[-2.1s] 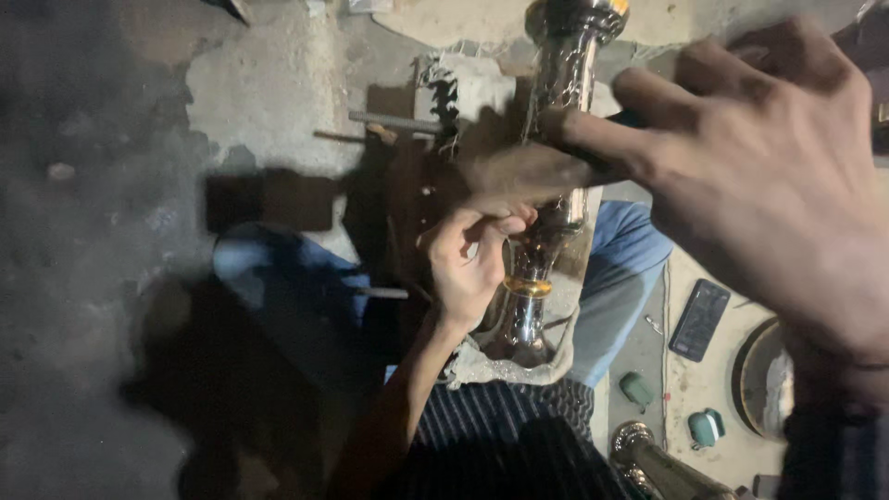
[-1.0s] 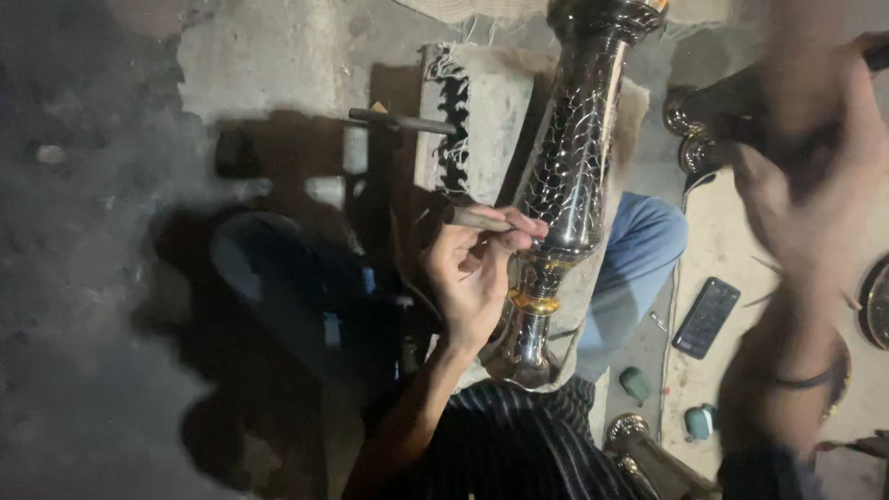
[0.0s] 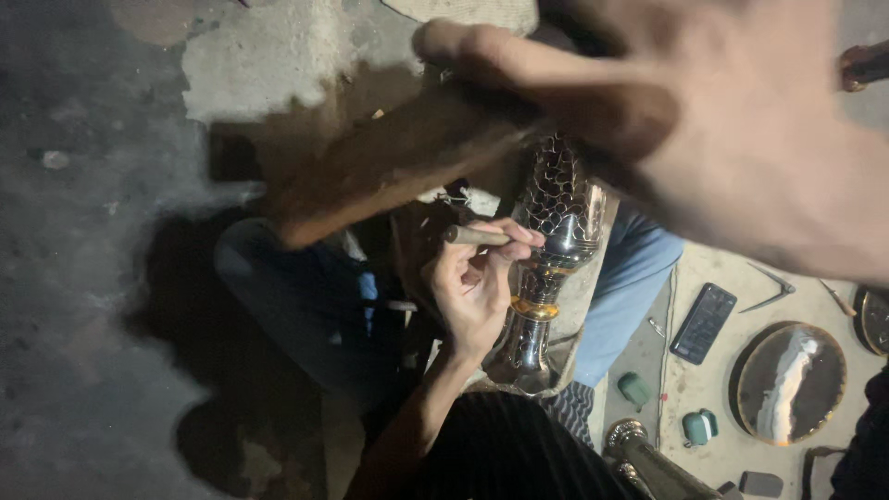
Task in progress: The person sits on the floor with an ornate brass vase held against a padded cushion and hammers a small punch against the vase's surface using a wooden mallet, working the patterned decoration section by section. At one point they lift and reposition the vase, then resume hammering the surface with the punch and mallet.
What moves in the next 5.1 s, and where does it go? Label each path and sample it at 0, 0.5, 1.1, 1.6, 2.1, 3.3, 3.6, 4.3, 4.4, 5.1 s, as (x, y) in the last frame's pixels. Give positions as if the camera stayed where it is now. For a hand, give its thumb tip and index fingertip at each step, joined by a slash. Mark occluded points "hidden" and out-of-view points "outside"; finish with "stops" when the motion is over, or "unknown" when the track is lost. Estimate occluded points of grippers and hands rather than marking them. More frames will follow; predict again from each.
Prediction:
wooden mallet stick: (431, 146) (548, 158) (709, 203) (735, 158) (832, 161) (859, 199) (758, 206) (747, 155) (773, 152) (786, 157)
small metal punch: (486, 237) (478, 224) (591, 226) (599, 232) (619, 227) (650, 220) (621, 221) (576, 225) (577, 224) (612, 213)
left hand: (509, 243)/(506, 232) (504, 240)/(478, 231) (600, 247)/(608, 218) (583, 245)/(612, 226) (578, 245)/(621, 221) (608, 225)/(656, 202) (591, 225)/(612, 211) (573, 232)/(585, 227) (573, 232)/(585, 232) (576, 221)/(610, 198)
right hand: (540, 104)/(471, 74) (682, 163)/(624, 87) (650, 206)/(676, 197) (794, 188)/(822, 131) (799, 230)/(775, 140) (766, 248)/(803, 191) (828, 249)/(825, 178) (826, 206)/(821, 135) (825, 197)/(846, 122) (786, 206)/(839, 101)

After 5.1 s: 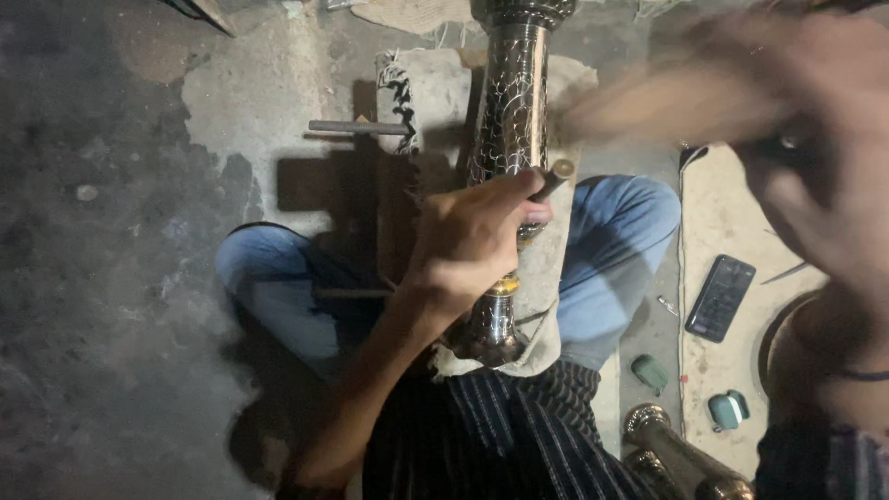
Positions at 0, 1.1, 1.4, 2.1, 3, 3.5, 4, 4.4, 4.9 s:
wooden mallet stick: (681, 100) (683, 157) (695, 104) (738, 151) (592, 37) (546, 119) (829, 54) (681, 120) (578, 126)
small metal punch: (551, 182) (557, 192) (522, 196) (432, 178) (481, 196) (490, 200) (562, 171) (561, 183) (501, 193)
left hand: (520, 194)/(545, 168) (519, 196)/(549, 175) (510, 212)/(520, 179) (459, 191)/(444, 175) (494, 202)/(494, 201) (498, 206)/(509, 191) (535, 196)/(550, 177) (519, 201)/(541, 178) (494, 212)/(499, 196)
right hand: (694, 151)/(713, 35) (752, 192)/(729, 124) (714, 147)/(724, 50) (699, 212)/(757, 129) (679, 102)/(697, 16) (641, 129)/(598, 19) (707, 153)/(739, 66) (697, 154)/(695, 117) (695, 121)/(626, 70)

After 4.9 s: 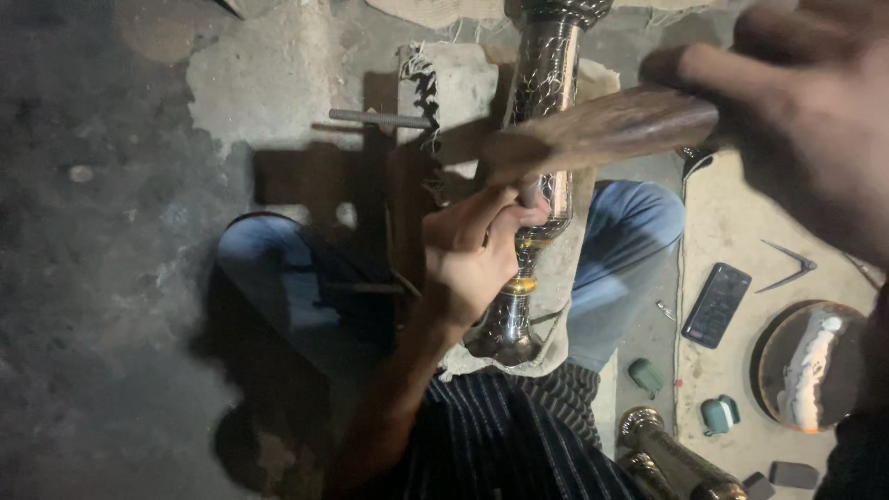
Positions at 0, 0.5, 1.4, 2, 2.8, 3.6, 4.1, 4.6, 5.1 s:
wooden mallet stick: (611, 128) (587, 156) (608, 108) (818, 57) (545, 145) (534, 108) (707, 36) (707, 69) outside
small metal punch: (529, 192) (508, 212) (534, 177) (550, 184) (497, 199) (482, 186) (534, 167) (543, 184) (494, 187)
left hand: (519, 210)/(529, 195) (509, 209)/(521, 201) (533, 199)/(529, 192) (533, 203)/(542, 158) (503, 204)/(507, 197) (497, 197)/(499, 197) (524, 184)/(540, 172) (526, 192)/(554, 181) (504, 196)/(506, 201)
right hand: (732, 128)/(666, 74) (693, 108)/(625, 57) (687, 114)/(645, 53) (720, 142)/(719, 69) (667, 112)/(632, 93) (666, 101)/(600, 52) (693, 120)/(703, 31) (716, 113)/(700, 47) (656, 82)/(619, 20)

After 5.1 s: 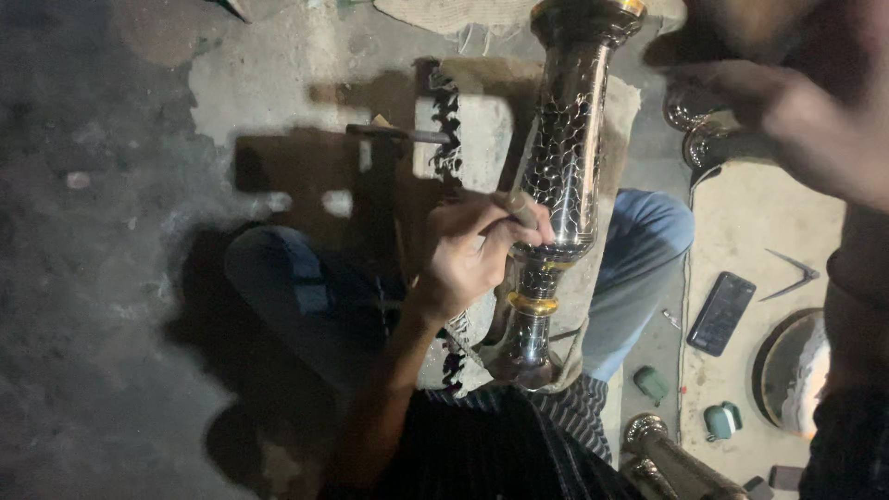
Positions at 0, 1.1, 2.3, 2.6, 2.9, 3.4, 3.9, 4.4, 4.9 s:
wooden mallet stick: (771, 21) (750, 112) hidden hidden hidden hidden hidden hidden hidden
small metal punch: (522, 211) (408, 240) (453, 390) hidden hidden hidden (396, 329) (361, 299) (393, 276)
ornate brass vase: (560, 187) (560, 187) (560, 187) (560, 187) (560, 187) (550, 177) (603, 56) outside outside
thin grey cord loop: (564, 335) (564, 335) (518, 360) (512, 355) (513, 347) (500, 343) (514, 339) stops
left hand: (532, 220)/(535, 226) (437, 259)/(426, 246) (486, 373)/(471, 374) (478, 356)/(467, 359) (464, 372)/(444, 377) (437, 346)/(410, 365) (456, 301)/(427, 320) (407, 270)/(384, 294) (439, 245)/(417, 266)
right hand: (693, 111)/(660, 49) (676, 166)/(749, 102) (566, 338)/(555, 323) (560, 383)/(554, 351) (572, 367)/(599, 341) (588, 353)/(563, 324) (750, 178)/(765, 93) outside outside

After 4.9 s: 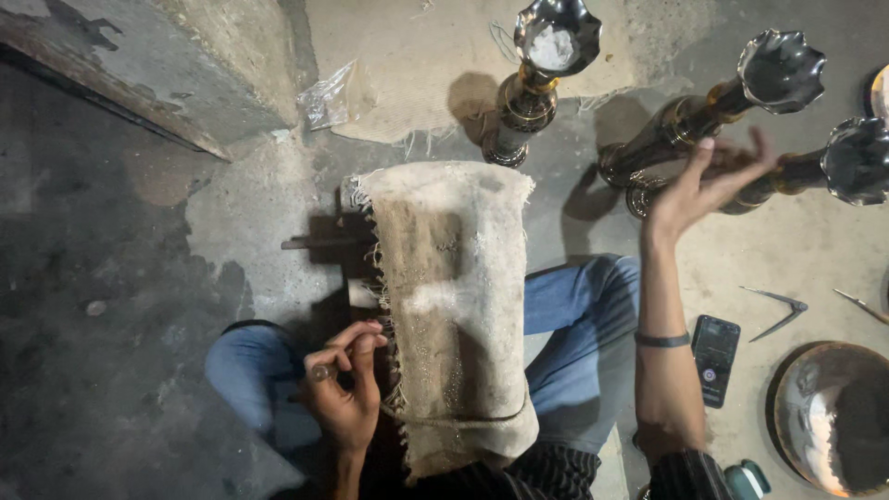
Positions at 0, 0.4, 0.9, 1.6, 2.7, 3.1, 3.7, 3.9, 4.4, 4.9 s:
small metal punch: (322, 374) (323, 394) (317, 417) (347, 436) (395, 425) (396, 452) (403, 447) (396, 453) stops
ornate brass vase: (688, 125) (688, 125) (658, 142) (471, 284) (446, 306) stops
thin grey cord loop: (465, 419) (465, 419) (465, 419) (465, 419) (473, 424) (452, 442) (460, 432) (460, 435) (450, 438) (502, 409)
left hand: (365, 340)/(345, 361) (365, 357)/(345, 379) (368, 383)/(349, 406) (386, 404)/(375, 411) (428, 413)/(410, 411) (420, 445)/(407, 447) (425, 428)/(406, 428) (427, 433)/(405, 441) (424, 428)/(413, 430) (431, 426)/(424, 418)
right hand: (715, 107)/(779, 94) (707, 77)/outside (641, 103)/(681, 71) (479, 414)/(446, 413) (506, 482)/(517, 466) (475, 471)/(473, 456) (486, 452)/(475, 436) (488, 449)/(479, 439) (477, 453)/(476, 445) (626, 358)/(617, 350)

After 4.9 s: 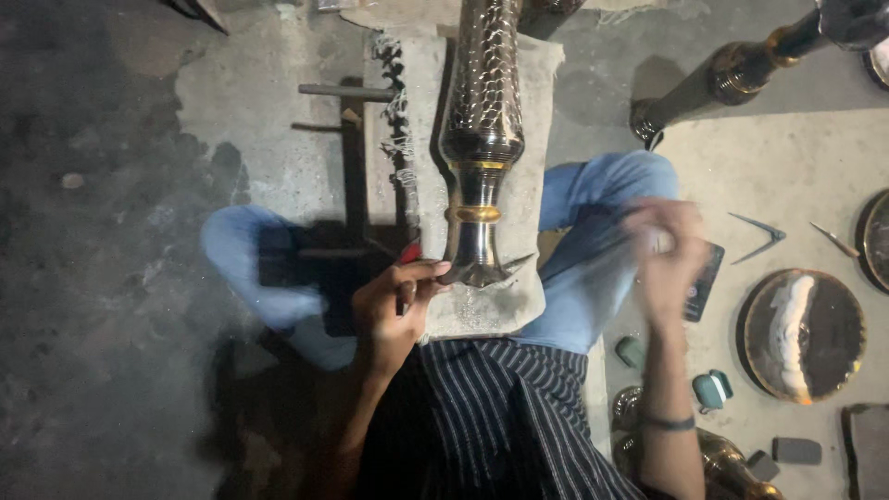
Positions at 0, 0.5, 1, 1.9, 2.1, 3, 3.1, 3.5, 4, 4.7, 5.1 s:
small metal punch: (406, 294) (404, 295) (403, 293) (400, 293) (385, 290) (401, 289) (404, 289) (367, 279) (386, 230) (524, 203) (537, 200)
thin grey cord loop: (517, 261) (517, 261) (517, 261) (517, 261) (517, 261) (461, 283) (459, 284) (512, 258) stops
left hand: (443, 278)/(441, 262) (432, 278)/(409, 296) (430, 277)/(414, 291) (434, 282)/(407, 291) (418, 277)/(401, 283) (431, 281)/(426, 273) (432, 279)/(429, 271) (415, 283)/(384, 287) (413, 228)/(409, 208) (513, 231)/(524, 185) (504, 224)/(539, 185)
right hand: (639, 221)/(633, 210) (737, 229)/(735, 235) (723, 226)/(736, 237) (769, 228)/(758, 239) (730, 190)/(715, 191) (502, 314)/(475, 283) (503, 311)/(473, 282) (520, 280)/(512, 269) (538, 206)/(540, 191) (576, 199)/(588, 179) (559, 213)/(579, 200)

